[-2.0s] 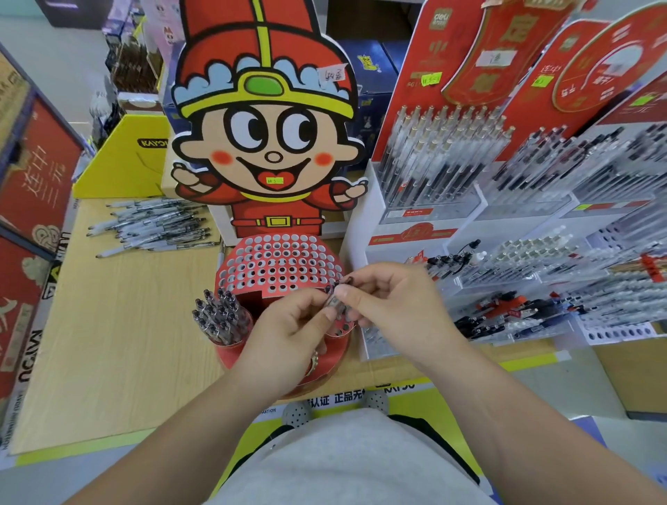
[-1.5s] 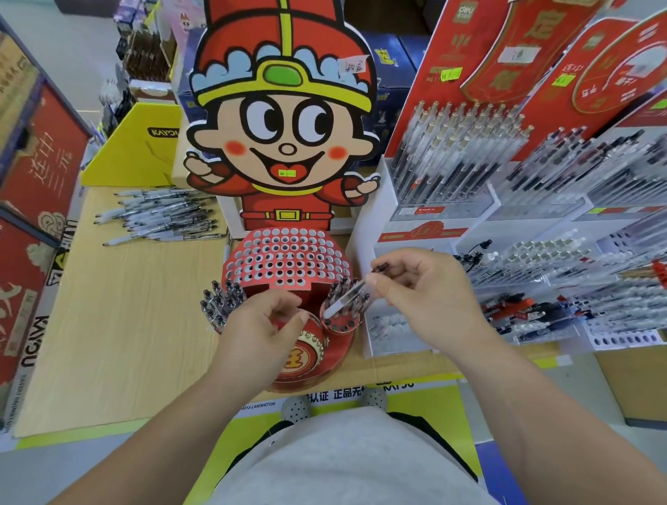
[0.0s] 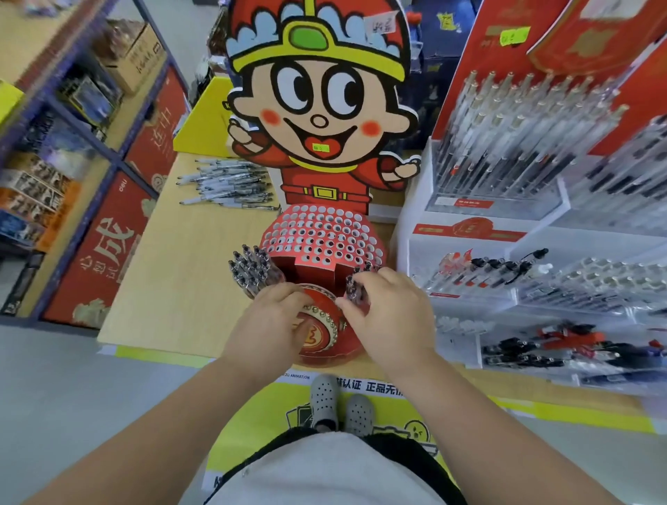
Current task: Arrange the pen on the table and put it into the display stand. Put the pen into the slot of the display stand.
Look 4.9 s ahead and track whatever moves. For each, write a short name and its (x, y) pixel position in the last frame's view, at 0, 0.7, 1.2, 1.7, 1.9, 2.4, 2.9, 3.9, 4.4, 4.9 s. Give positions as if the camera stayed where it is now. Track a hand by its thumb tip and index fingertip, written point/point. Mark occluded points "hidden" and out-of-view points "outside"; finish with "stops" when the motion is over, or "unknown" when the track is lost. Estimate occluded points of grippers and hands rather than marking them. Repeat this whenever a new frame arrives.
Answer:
grey gel pen with black clicker: (353, 288) (218, 225) (189, 183) (243, 194) (261, 192) (258, 205) (243, 205) (239, 223) (231, 215) (240, 220)
bunch of grey gel pens: (231, 193) (231, 193) (231, 193) (231, 193) (231, 193) (231, 193) (233, 192) (233, 207) (233, 207) (235, 215)
left hand: (305, 328)/(308, 305) (141, 248)/(131, 226) (114, 213)/(122, 186) (159, 199)/(173, 176) (191, 183)/(207, 162) (219, 188)/(238, 170) (207, 190)/(210, 188) (219, 200)/(224, 190) (224, 206)/(242, 197) (229, 213)/(243, 212)
right hand: (339, 300)/(357, 286) (180, 236)/(208, 205) (143, 224)/(181, 207) (199, 214)/(239, 212) (224, 207)/(260, 210) (225, 214)/(249, 225) (218, 197)/(249, 210) (221, 222)/(247, 226) (224, 213)/(227, 210) (230, 219)/(240, 220)

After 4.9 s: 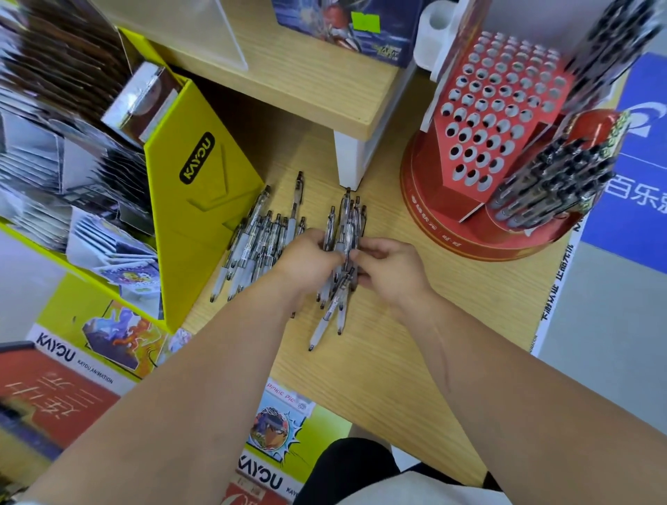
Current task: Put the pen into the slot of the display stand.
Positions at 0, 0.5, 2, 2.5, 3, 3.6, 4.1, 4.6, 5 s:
grey gel pen with black clicker: (357, 242) (338, 221) (316, 196) (329, 215) (367, 279) (369, 275) (391, 292) (633, 328) outside
bunch of grey gel pens: (341, 250) (322, 245) (289, 225) (267, 227) (270, 239) (261, 309) (321, 337) (489, 360) outside
grey gel pen with black clicker: hidden hidden hidden hidden hidden (356, 284) (354, 299) stops
left hand: (345, 252)/(336, 241) (335, 240)/(332, 231) (309, 212)/(291, 207) (282, 208)/(262, 209) (287, 225)/(268, 230) (272, 291)/(254, 294) (332, 324)/(328, 313) (520, 340)/(526, 339) outside
right hand: (350, 255)/(353, 244) (332, 248)/(332, 231) (329, 233)/(310, 214) (325, 256)/(326, 236) (353, 285)/(355, 278) (374, 295)/(378, 294) (394, 307)/(394, 290) (623, 343)/(622, 308) outside

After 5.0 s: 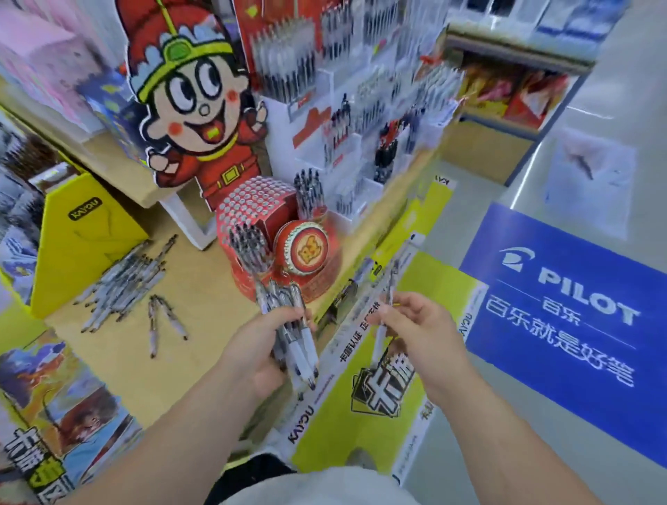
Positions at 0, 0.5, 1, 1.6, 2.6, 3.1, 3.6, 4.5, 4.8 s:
grey gel pen with black clicker: (386, 310) (443, 265) (419, 157) (345, 130) (327, 180) (325, 186) (321, 182) hidden hidden
bunch of grey gel pens: (289, 333) (337, 271) (338, 169) (294, 182) (290, 207) (294, 202) (297, 191) (302, 198) (291, 208)
grey gel pen with black clicker: hidden hidden hidden hidden hidden hidden hidden (322, 170) (324, 154)
left hand: (304, 313)/(311, 317) (350, 254)/(354, 254) (348, 156)/(354, 153) (290, 158)/(286, 170) (289, 187)/(285, 193) (294, 182)/(289, 187) (299, 174)/(288, 171) (312, 179)/(303, 176) (296, 187)/(287, 191)
right hand: (380, 307)/(381, 299) (443, 256)/(454, 230) (420, 146)/(432, 111) (344, 122)/(339, 108) (326, 182)/(329, 174) (325, 189)/(330, 181) (325, 186)/(335, 176) (308, 144)/(311, 145) (322, 134)/(324, 135)

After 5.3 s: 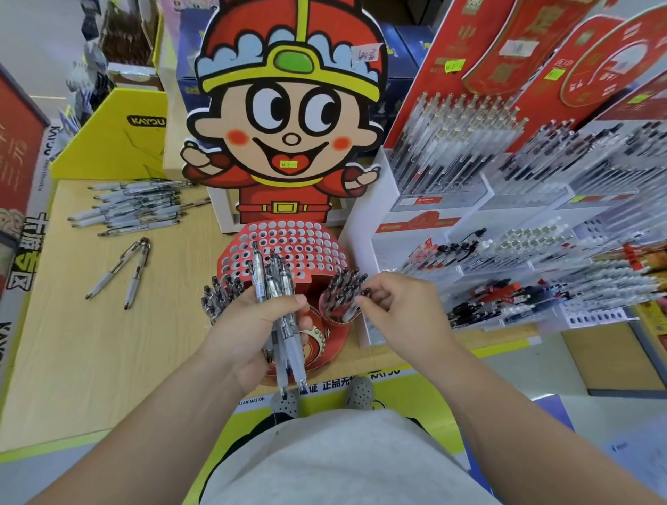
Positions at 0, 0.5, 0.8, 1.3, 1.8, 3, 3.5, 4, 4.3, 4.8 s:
bunch of grey gel pens: (279, 319) (274, 321) (275, 322) (287, 326) (315, 329) (271, 303) (270, 306) (271, 311) (272, 313) (270, 323)
grey gel pen with black clicker: hidden hidden hidden hidden (330, 309) (361, 291) (345, 295) (345, 299) (344, 303) (341, 307)
left hand: (308, 298)/(299, 289) (303, 300)/(294, 291) (304, 303)/(295, 293) (318, 307)/(309, 294) (349, 327)/(350, 313) (302, 278)/(298, 274) (299, 284)/(293, 276) (299, 287)/(293, 279) (300, 291)/(294, 283) (297, 301)/(289, 292)
right hand: (357, 296)/(361, 294) (350, 308)/(353, 300) (344, 306)/(348, 298) (341, 303)/(347, 285) (338, 276)/(344, 289) (386, 259)/(392, 257) (343, 290)/(353, 286) (343, 296)/(353, 292) (340, 305)/(349, 298) (332, 315)/(347, 309)

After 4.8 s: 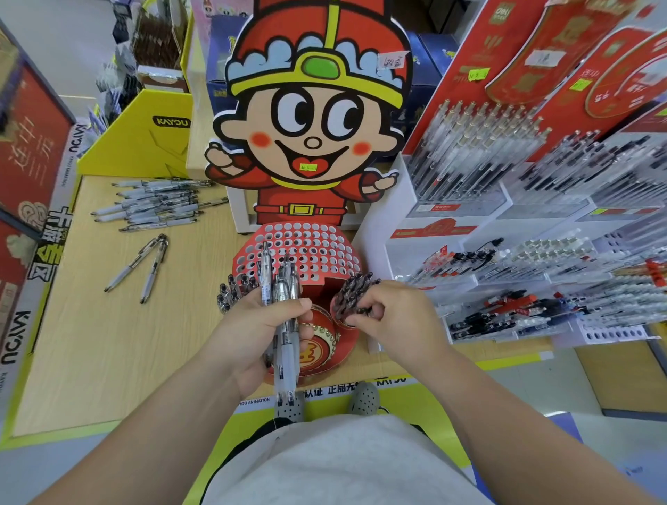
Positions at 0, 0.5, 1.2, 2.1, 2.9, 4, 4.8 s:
bunch of grey gel pens: (283, 323) (288, 328) (343, 319) (262, 295) (155, 279) (216, 301) (249, 308)
grey gel pen with black clicker: hidden hidden hidden (303, 282) (321, 247) (323, 260) (321, 261)
left hand: (312, 302)/(304, 293) (318, 305)/(309, 295) (385, 312)/(385, 301) (305, 276)/(290, 265) (181, 257)/(201, 262) (237, 272)/(249, 273) (268, 277)/(279, 279)
right hand: (345, 318)/(360, 313) (341, 314)/(353, 302) (354, 286)/(363, 304) (323, 241)/(324, 256) (330, 237)/(324, 224) (322, 259)/(316, 245) (317, 258)/(318, 248)

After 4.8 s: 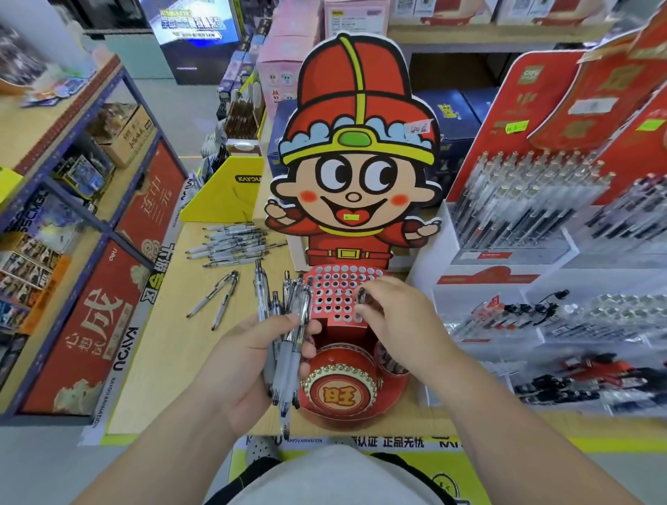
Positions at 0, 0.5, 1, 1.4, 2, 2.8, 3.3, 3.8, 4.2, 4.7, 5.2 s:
bunch of grey gel pens: (286, 346) (301, 349) (285, 331) (256, 335) (258, 341) (277, 347) (289, 354) (245, 350) (237, 360) (245, 352) (246, 359)
grey gel pen with black clicker: (361, 304) (356, 305) (351, 306) stops
grey gel pen with black clicker: hidden (319, 340) (333, 312) (360, 264) (351, 291) (357, 306) (357, 306) (357, 306) (357, 306) hidden hidden
grey gel pen with black clicker: hidden hidden hidden hidden hidden hidden (327, 338) (346, 278) (336, 291) (340, 297) (343, 298)
left hand: (304, 318)/(315, 320) (328, 329)/(332, 331) (304, 312)/(312, 310) (274, 314)/(277, 312) (275, 316)/(278, 316) (310, 333)/(312, 339) (340, 365)/(330, 344) (260, 320)/(281, 314) (247, 326)/(271, 318) (257, 324)/(276, 311) (259, 330)/(270, 322)
right hand: (356, 301)/(359, 291) (341, 300)/(335, 284) (360, 277)/(358, 269) (372, 251)/(370, 238) (345, 295)/(345, 281) (350, 285)/(357, 260) (336, 318)/(332, 310) (358, 263)/(354, 248) (345, 274)/(342, 260) (332, 301)/(331, 283) (334, 301)/(330, 284)

